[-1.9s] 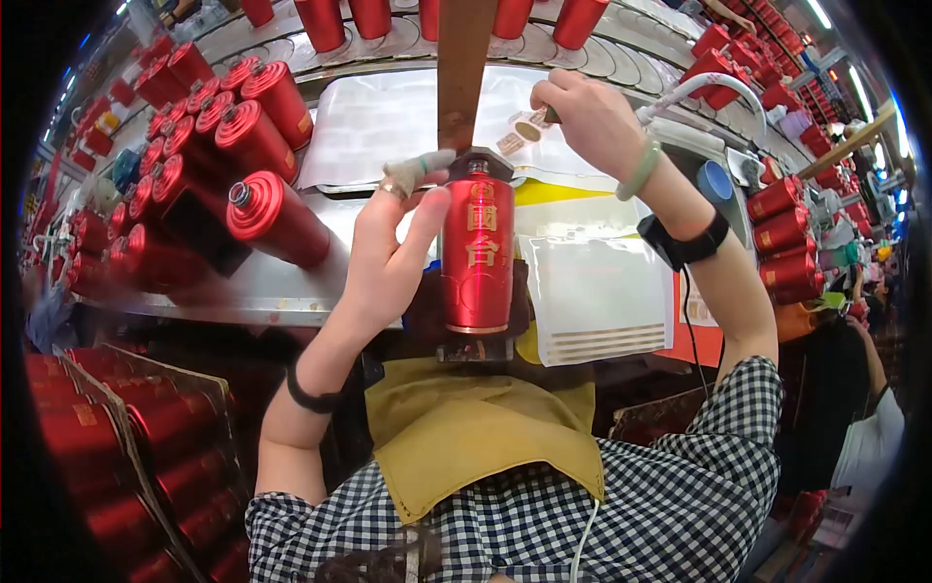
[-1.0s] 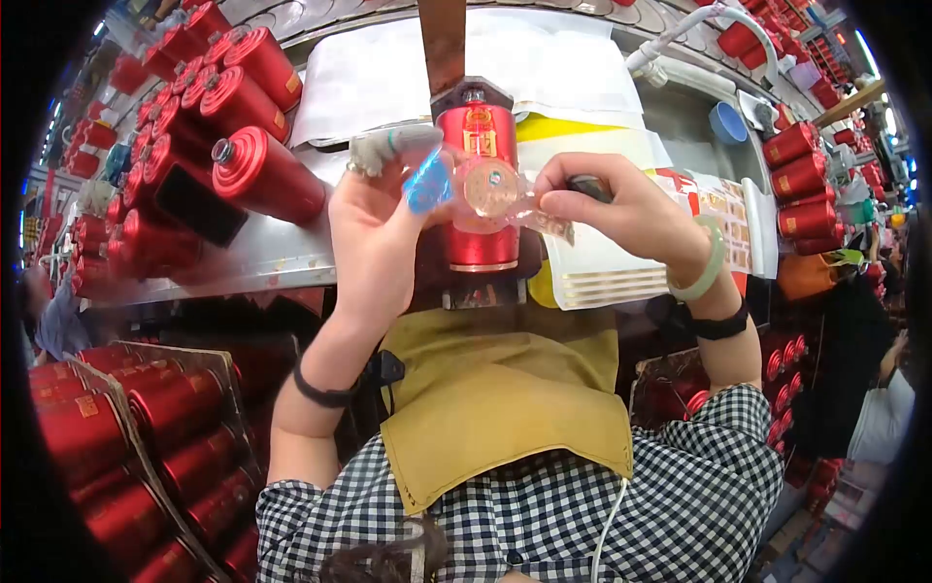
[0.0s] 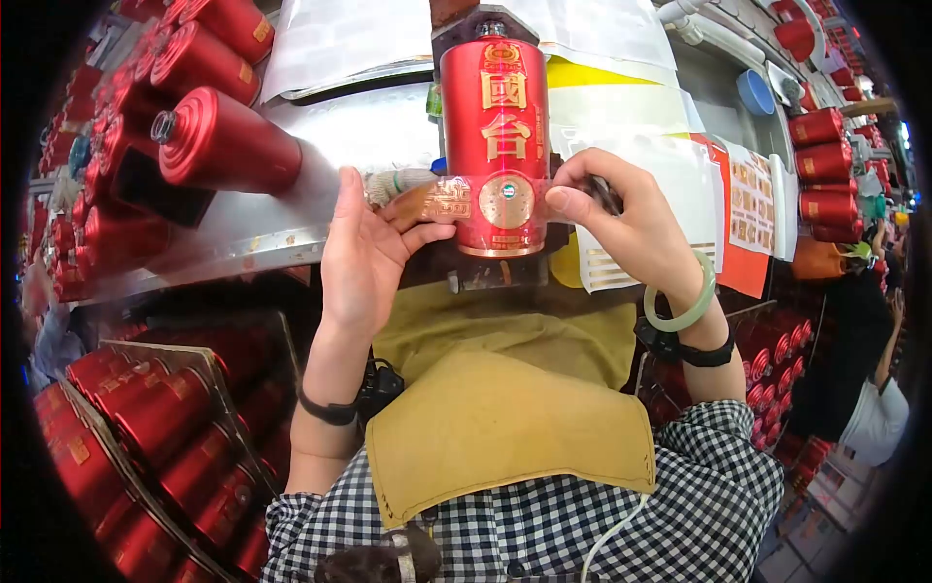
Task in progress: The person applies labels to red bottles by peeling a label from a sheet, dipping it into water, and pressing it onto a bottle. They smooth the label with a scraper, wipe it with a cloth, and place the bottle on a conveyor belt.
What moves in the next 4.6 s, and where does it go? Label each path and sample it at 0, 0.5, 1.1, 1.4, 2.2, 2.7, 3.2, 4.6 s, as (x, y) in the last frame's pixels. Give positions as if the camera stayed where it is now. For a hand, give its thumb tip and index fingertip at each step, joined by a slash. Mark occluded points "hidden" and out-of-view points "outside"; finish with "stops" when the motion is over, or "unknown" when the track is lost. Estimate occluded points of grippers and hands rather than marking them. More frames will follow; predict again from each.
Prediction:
clear label with gold medallion: (507, 200) (512, 198) (514, 199) (515, 199) (520, 200) (521, 199) (531, 192) (518, 191)
dark green scraper: (603, 194) (602, 190) (603, 190) (603, 190) (612, 184) (619, 211) (602, 207) (597, 189)
left hand: (362, 167)/(418, 164) (443, 194)/(435, 186) (455, 195)/(441, 170) (459, 195)/(445, 171) (464, 193)/(446, 164) (452, 185)/(432, 163) (454, 189)/(440, 168) (464, 191)/(438, 147)
right hand: (557, 200)/(558, 195) (558, 191)/(554, 190) (559, 190)/(557, 189) (558, 190)/(557, 189) (562, 197)/(568, 184) (538, 250)/(587, 121) (541, 262)/(562, 134) (531, 199)/(542, 145)

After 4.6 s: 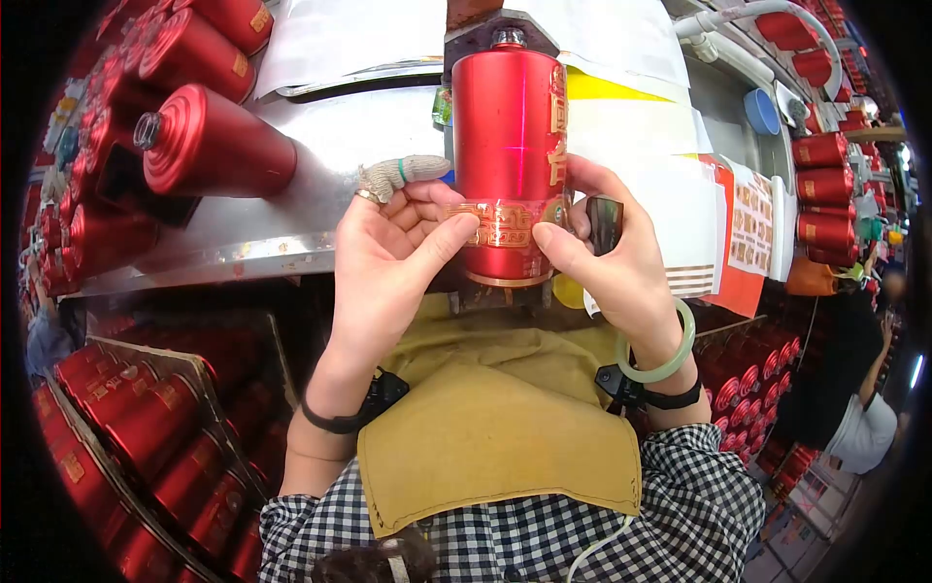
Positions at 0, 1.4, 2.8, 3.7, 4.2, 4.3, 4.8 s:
red bottle with gold characters: (508, 162) (506, 159) (523, 160) (530, 161) (527, 163) (528, 163) (540, 162)
clear label with gold medallion: (521, 223) (514, 222) (530, 216) (536, 217) (536, 216) (537, 216) (544, 214)
dark green scraper: (603, 224) (599, 220) (618, 234) (620, 231) (618, 230) (618, 231) (637, 226)
left hand: (467, 222)/(442, 173) (481, 262)/(411, 164) (499, 244)/(459, 143) (521, 259)/(467, 139) (513, 248)/(470, 145) (510, 245)/(467, 143) (523, 266)/(520, 242)
right hand: (534, 233)/(549, 173) (523, 229)/(547, 167) (549, 255)/(578, 146) (554, 260)/(579, 146) (555, 257)/(576, 155) (555, 257)/(577, 151) (597, 216)/(587, 155)

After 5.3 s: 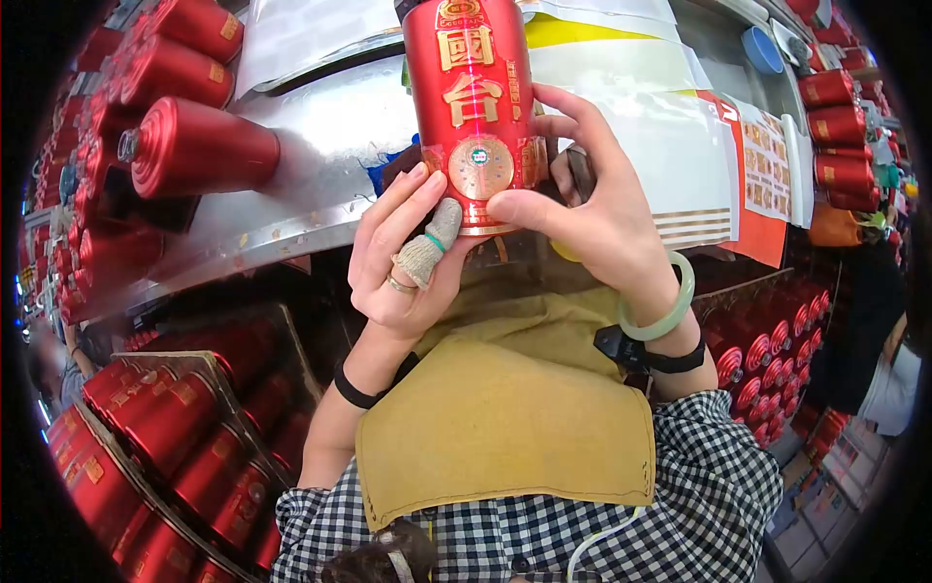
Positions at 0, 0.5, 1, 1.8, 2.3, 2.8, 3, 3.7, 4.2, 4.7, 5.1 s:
clear label with gold medallion: (481, 166) (484, 167) (485, 168) (461, 174) (470, 177) (479, 173) (481, 173) (497, 171) (499, 169) (495, 168) (509, 167)
dark green scraper: (580, 173) (597, 172) (605, 168) (597, 177) (587, 172) (602, 161) (600, 162) (604, 163) (606, 162) (607, 160) (614, 158)
left hand: (475, 217)/(448, 188) (482, 216)/(459, 189) (489, 216)/(492, 199) (522, 244)/(407, 131) (449, 168)/(397, 83) (460, 171)/(401, 81) (459, 169)/(401, 82) (488, 170)/(414, 81) (481, 152)/(416, 79) (467, 146)/(420, 80) (499, 168)/(424, 81)
right hand: (492, 205)/(526, 89) (525, 192)/(539, 92) (552, 156)/(542, 93) (525, 184)/(547, 164) (503, 187)/(504, 148) (542, 158)/(542, 137) (539, 161)/(538, 140) (544, 159)/(540, 139) (546, 157)/(545, 140) (546, 157)/(545, 140) (552, 156)/(555, 130)

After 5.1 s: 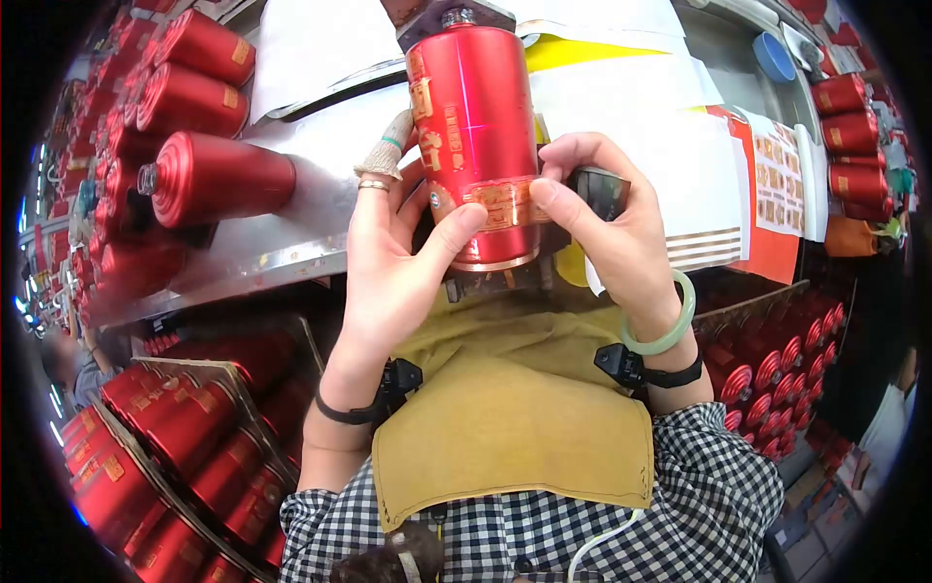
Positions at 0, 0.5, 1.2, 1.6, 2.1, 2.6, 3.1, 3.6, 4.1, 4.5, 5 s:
red bottle with gold characters: (475, 144) (478, 142) (478, 142) (474, 142) (474, 140) (464, 139) (462, 142) (458, 144) (457, 145) stops
clear label with gold medallion: (495, 204) (493, 205) (491, 207) (481, 206) (483, 204) (478, 206) (464, 204) (477, 208) (456, 208) stops
dark green scraper: (599, 192) (606, 186) (591, 184) (571, 180) (578, 182) (543, 198) (582, 188) (577, 180) (582, 175) (511, 189) (501, 240)
left hand: (485, 208)/(412, 116) (474, 194)/(414, 107) (471, 190)/(419, 100) (466, 191)/(417, 98) (466, 191)/(414, 99) (465, 193)/(409, 105) (509, 285)/(406, 131) (461, 245)/(458, 178) (472, 245)/(495, 224) (486, 242)/(398, 156) (478, 240)/(408, 162)
right hand: (537, 192)/(540, 164) (545, 186)/(548, 156) (598, 163)/(584, 129) (509, 189)/(531, 167) (521, 189)/(537, 162) (552, 186)/(561, 155) (591, 168)/(592, 144) (589, 167)/(584, 139) (595, 168)/(591, 129) (541, 222)/(520, 199) (527, 287)/(502, 270)

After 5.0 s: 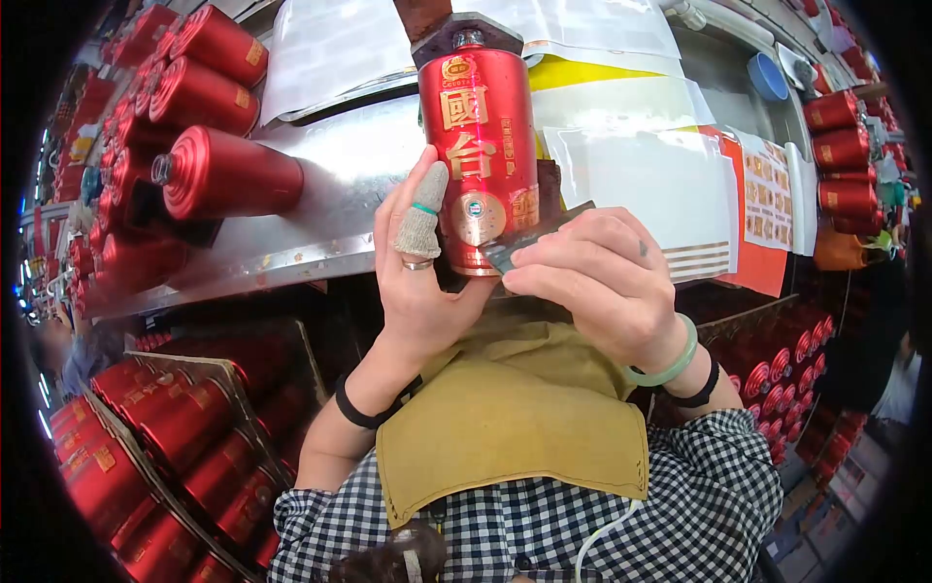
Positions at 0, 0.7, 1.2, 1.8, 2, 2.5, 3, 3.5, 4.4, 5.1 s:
clear label with gold medallion: (478, 217) (461, 217) (463, 219) (478, 214) (482, 214) (505, 215) (480, 213) (479, 214) (492, 214) (510, 210)
dark green scraper: (527, 242) (599, 183) (524, 226) (549, 231) (576, 208) (591, 171) (574, 167) (498, 313) (610, 210) (546, 270)
left hand: (499, 250)/(441, 168) (515, 281)/(492, 215) (490, 245)/(445, 161) (499, 255)/(433, 166) (498, 256)/(438, 169) (522, 265)/(549, 226) (511, 256)/(434, 154) (493, 251)/(433, 168) (501, 252)/(529, 237) (490, 265)/(416, 193)
right hand: (549, 289)/(528, 269) (606, 195)/(604, 167) (527, 210)/(534, 181) (557, 206)/(559, 188) (589, 184)/(593, 171) (600, 166)/(606, 126) (582, 176)/(585, 144) (543, 323)/(519, 318) (609, 217)/(621, 189) (559, 253)/(562, 221)

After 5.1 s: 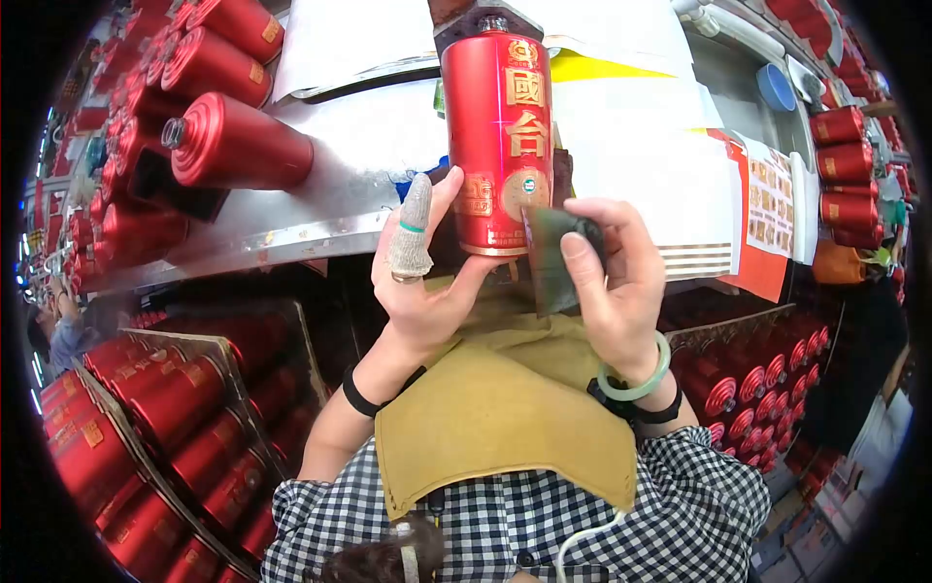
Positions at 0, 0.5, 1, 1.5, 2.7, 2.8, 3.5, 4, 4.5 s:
clear label with gold medallion: (521, 194) (523, 195) (523, 196) (524, 196) (472, 198) (472, 197) (477, 194) (492, 195) (488, 188)
dark green scraper: (555, 254) (605, 226) (595, 226) (594, 163) (477, 278) (475, 323) (647, 148) (552, 117) hidden
left hand: (497, 248)/(429, 170) (496, 234)/(482, 193) (506, 234)/(473, 173) (520, 240)/(488, 164) (491, 248)/(430, 154) (504, 254)/(433, 149) (518, 231)/(510, 167) (516, 237)/(439, 140) (501, 237)/(431, 146)
right hand: (568, 238)/(573, 207) (619, 215)/(628, 187) (605, 219)/(613, 192) (609, 178)/(602, 144) (520, 300)/(497, 307) (520, 308)/(498, 305) (634, 156)/(668, 123) (570, 141)/(562, 115) (519, 255)/(498, 241)

